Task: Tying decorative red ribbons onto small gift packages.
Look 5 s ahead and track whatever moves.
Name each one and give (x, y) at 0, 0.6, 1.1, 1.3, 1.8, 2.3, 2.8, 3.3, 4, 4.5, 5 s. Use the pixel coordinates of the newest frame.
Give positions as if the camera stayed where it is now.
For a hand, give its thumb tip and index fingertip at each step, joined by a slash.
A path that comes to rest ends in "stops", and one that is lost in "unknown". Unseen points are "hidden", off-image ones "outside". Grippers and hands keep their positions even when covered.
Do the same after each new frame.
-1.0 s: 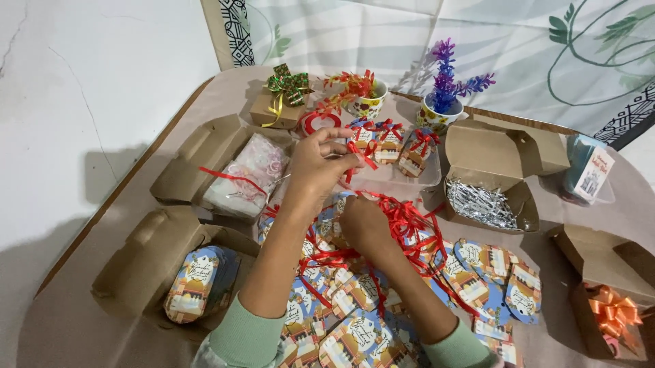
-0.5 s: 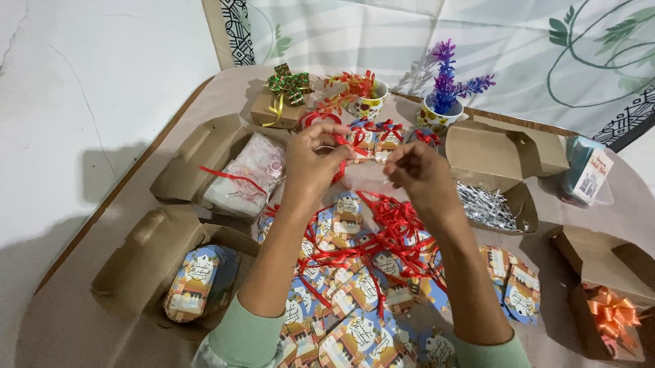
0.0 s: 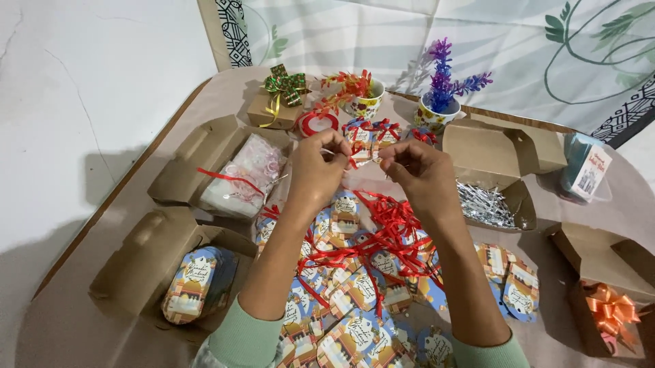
small red ribbon bow: (350, 159) (362, 157) (364, 157) (345, 149) (374, 156) (375, 158) (368, 150) (368, 154) (367, 151) (369, 147) (368, 146)
thin metallic twist tie: (375, 156) (363, 170) (369, 164) (370, 161) (373, 152) (375, 157) (376, 160) (375, 152) (375, 146) hidden hidden
left hand: (343, 159)/(352, 156) (354, 159)/(351, 137) (358, 159)/(354, 137) (343, 152)/(336, 128) (365, 157)/(365, 119) (370, 157)/(370, 119) (360, 154)/(356, 120) (362, 154)/(361, 131) (368, 151)/(356, 127) stops
right hand: (386, 166)/(379, 155) (378, 168)/(372, 160) (380, 168)/(371, 163) (395, 175)/(390, 171) (379, 172)/(375, 166) (385, 170)/(383, 170) (382, 171)/(382, 170) (381, 156)/(384, 153) (380, 150)/(380, 147) (378, 156)/(376, 151) (377, 157)/(370, 152)

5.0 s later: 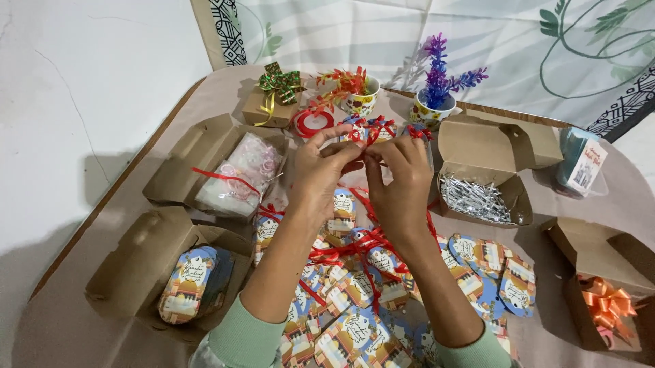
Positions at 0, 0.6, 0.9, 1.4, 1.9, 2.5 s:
small red ribbon bow: (361, 143) (369, 144) (383, 154) (384, 146) (381, 148) (387, 150)
thin metallic twist tie: hidden (375, 156) (388, 168) (389, 166) (388, 168) (394, 163)
left hand: (364, 146)/(350, 126) (366, 150)/(350, 131) (381, 161)/(365, 137) (380, 155)/(363, 125) (382, 158)/(367, 125) (387, 161)/(374, 126)
right hand: (370, 154)/(363, 149) (369, 164)/(368, 160) (384, 157)/(382, 145) (381, 151)/(382, 154) (388, 149)/(384, 153) (398, 145)/(389, 148)

